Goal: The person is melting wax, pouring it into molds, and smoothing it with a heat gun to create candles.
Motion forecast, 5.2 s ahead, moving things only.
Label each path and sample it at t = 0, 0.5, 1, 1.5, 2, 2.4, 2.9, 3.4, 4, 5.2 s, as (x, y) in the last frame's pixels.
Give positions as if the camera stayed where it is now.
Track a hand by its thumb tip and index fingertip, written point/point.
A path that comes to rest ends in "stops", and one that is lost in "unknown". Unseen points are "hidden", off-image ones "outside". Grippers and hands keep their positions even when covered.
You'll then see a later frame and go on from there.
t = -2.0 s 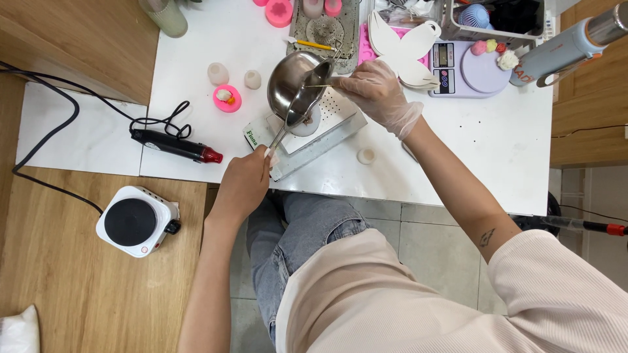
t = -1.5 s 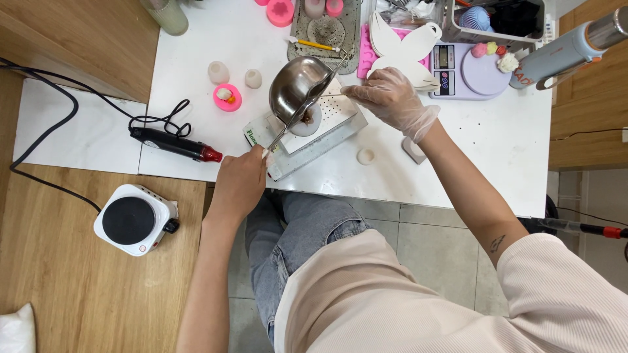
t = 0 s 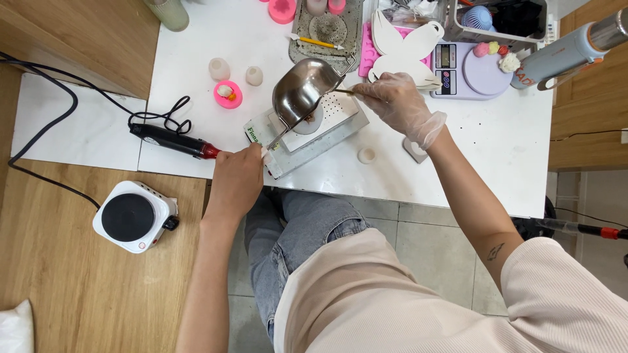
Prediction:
steel melting pot with wire handle: (304, 89) (303, 89) (305, 89) (297, 86) (301, 90) (299, 86) (299, 88) (271, 83) (236, 92) (85, 231)
small gold spoon: (343, 91) (344, 94) (343, 87) (343, 74) (340, 99) (333, 97) (335, 98) (349, 104) (310, 112) (142, 176)
folded white tissue: (264, 152) (265, 152) (267, 152) (264, 153) (266, 153) (265, 153) (266, 155) (262, 158) (261, 165) (168, 266)
left hand: (260, 160)/(258, 157) (260, 160)/(258, 158) (266, 157)/(260, 161) (264, 158)/(261, 160) (265, 161)/(262, 161) (263, 160)/(261, 159) (265, 161)/(260, 161) (265, 152)/(272, 169) (261, 157)/(272, 178) (170, 261)/(184, 263)
right hand: (359, 100)/(353, 89) (366, 105)/(358, 95) (356, 96)/(351, 86) (354, 85)/(351, 73) (365, 103)/(350, 94) (363, 105)/(352, 96) (364, 107)/(352, 97) (375, 120)/(366, 115) (334, 132)/(320, 135) (181, 178)/(166, 169)

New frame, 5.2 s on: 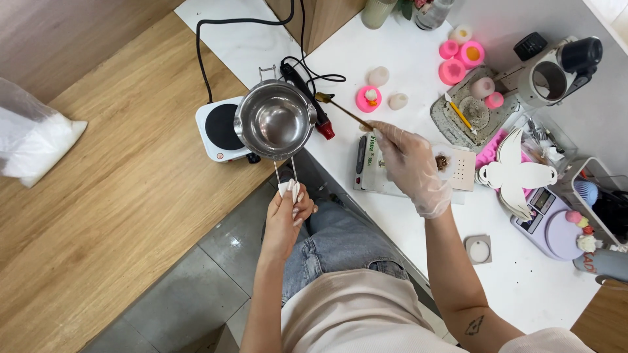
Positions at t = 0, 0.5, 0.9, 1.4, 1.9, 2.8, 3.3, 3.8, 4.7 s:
steel melting pot with wire handle: (276, 119) (266, 123) (259, 126) (251, 129) (242, 123) (250, 122) stops
small gold spoon: (349, 114) (339, 125) (327, 136) (307, 130) (262, 145) (447, 138) (509, 170) (489, 169) (485, 169)
folded white tissue: (289, 189) (286, 190) (287, 190) (289, 187) (270, 174) (270, 178) (217, 188) (236, 196) (244, 196)
left hand: (291, 187)/(304, 197) (287, 185)/(300, 197) (287, 185)/(302, 194) (288, 183)/(302, 193) (270, 170)/(280, 178) (257, 169)/(268, 158) (204, 192)/(192, 177) (223, 201)/(210, 183) (232, 199)/(221, 181)
right hand: (377, 137)/(369, 122) (369, 142)/(357, 134) (351, 149)/(343, 147) (329, 147)/(322, 144) (279, 150)/(283, 151) (504, 143)/(480, 142) (538, 175)/(524, 177) (505, 173)/(495, 172) (500, 171)/(493, 171)

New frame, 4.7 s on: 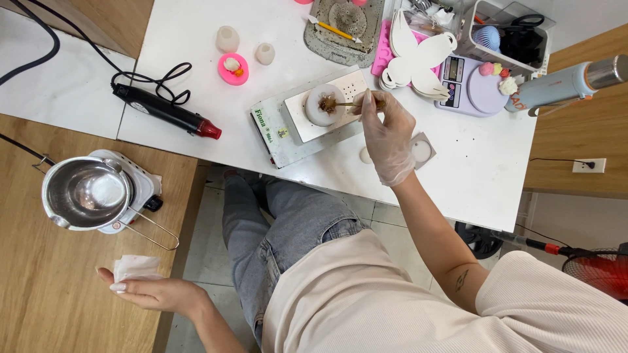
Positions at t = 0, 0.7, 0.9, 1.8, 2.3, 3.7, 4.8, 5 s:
folded white tissue: (137, 269) (139, 270) (140, 269) (145, 266) stops
left hand: (119, 286)/(101, 272) (121, 286)/(102, 272) (120, 286)/(103, 272) (125, 282)/(111, 266) stops
right hand: (366, 98)/(360, 101) (371, 92)/(364, 98) (378, 92)/(367, 99) (388, 93)/(375, 101) (391, 88)/(378, 97) (382, 92)/(370, 98) (370, 97)/(364, 101) (362, 91)/(362, 95)

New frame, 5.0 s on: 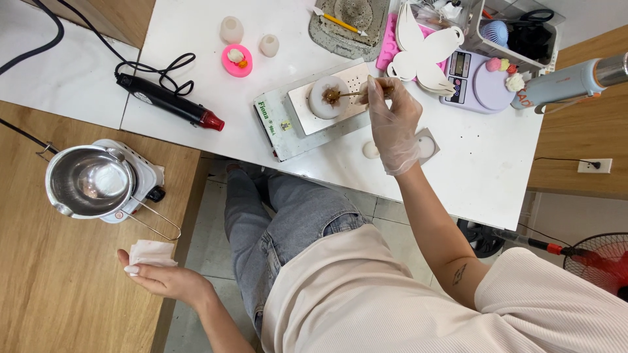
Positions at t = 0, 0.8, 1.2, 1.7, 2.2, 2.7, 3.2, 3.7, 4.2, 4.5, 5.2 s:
left hand: (132, 269)/(118, 252) (134, 270)/(119, 253) (134, 268)/(121, 252) (135, 267)/(122, 252) (137, 266)/(124, 251) (138, 265)/(127, 249) (140, 260)/(128, 244) (141, 260)/(130, 243) stops
right hand: (371, 82)/(371, 87) (361, 76)/(359, 83) (362, 73)/(359, 81) (363, 71)/(359, 82) (365, 70)/(363, 79) (376, 70)/(372, 84) (377, 83)/(375, 92) (375, 86)/(370, 92) (371, 83)/(368, 91) (370, 84)/(368, 92) (367, 90)/(364, 97)

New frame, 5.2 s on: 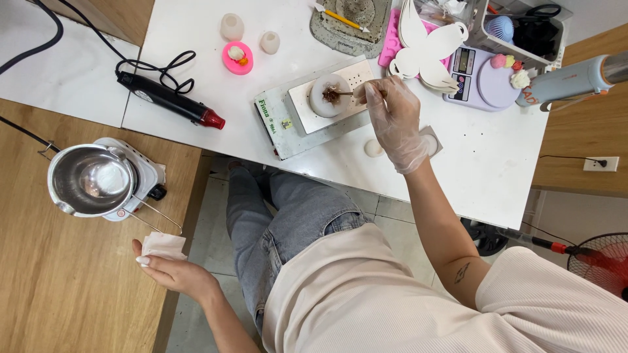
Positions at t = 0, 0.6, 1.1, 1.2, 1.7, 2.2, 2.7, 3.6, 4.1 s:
small gold spoon: (350, 93) (356, 89) (318, 84) (251, 112) (104, 178) (85, 178) stops
folded white tissue: (164, 246) (162, 245) (138, 259) (134, 262) (162, 246) (155, 253) (167, 258) (158, 267) (161, 268)
small white wax piece: (235, 53) (235, 53) (235, 53) (235, 53) (235, 53) (235, 53) (194, 90) (78, 194) (77, 201)
left hand: (144, 258)/(134, 241) (142, 258)/(133, 239) (105, 280)/(107, 253) (106, 283)/(109, 257) (139, 259)/(147, 244) (132, 268)/(140, 250) (142, 273)/(150, 257) (131, 284)/(144, 263) (136, 286)/(147, 268)
right hand: (368, 86)/(365, 93) (377, 88)/(373, 96) (373, 75)/(356, 85) (297, 98)/(283, 107) (91, 168)/(96, 175) (175, 83)/(180, 76) (217, 52)/(223, 42) (76, 213)/(63, 195) (105, 76)/(114, 65)

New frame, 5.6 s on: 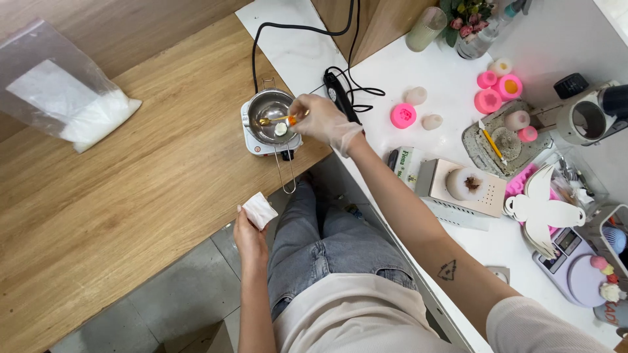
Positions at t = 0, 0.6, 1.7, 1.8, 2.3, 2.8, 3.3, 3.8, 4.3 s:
folded white tissue: (259, 210) (259, 213) (255, 216) (255, 216) (254, 219) (255, 216) (252, 214) (253, 223) (291, 222)
small orange wax piece: (291, 120) (271, 125) stops
left hand: (237, 208)/(250, 201) (237, 211)/(250, 204) (233, 214)/(247, 207) (233, 214)/(247, 207) (233, 216)/(246, 209) (234, 214)/(247, 204) (238, 204)/(248, 197) (243, 213)/(251, 206) (275, 214)/(290, 195)
right hand: (293, 128)/(293, 115) (289, 125)/(292, 122) (280, 126)/(282, 122) (281, 136)/(280, 130) (290, 125)/(289, 123) (353, 140)/(356, 136) (388, 226)/(378, 204) (389, 225)/(381, 207) (367, 233)/(362, 215)

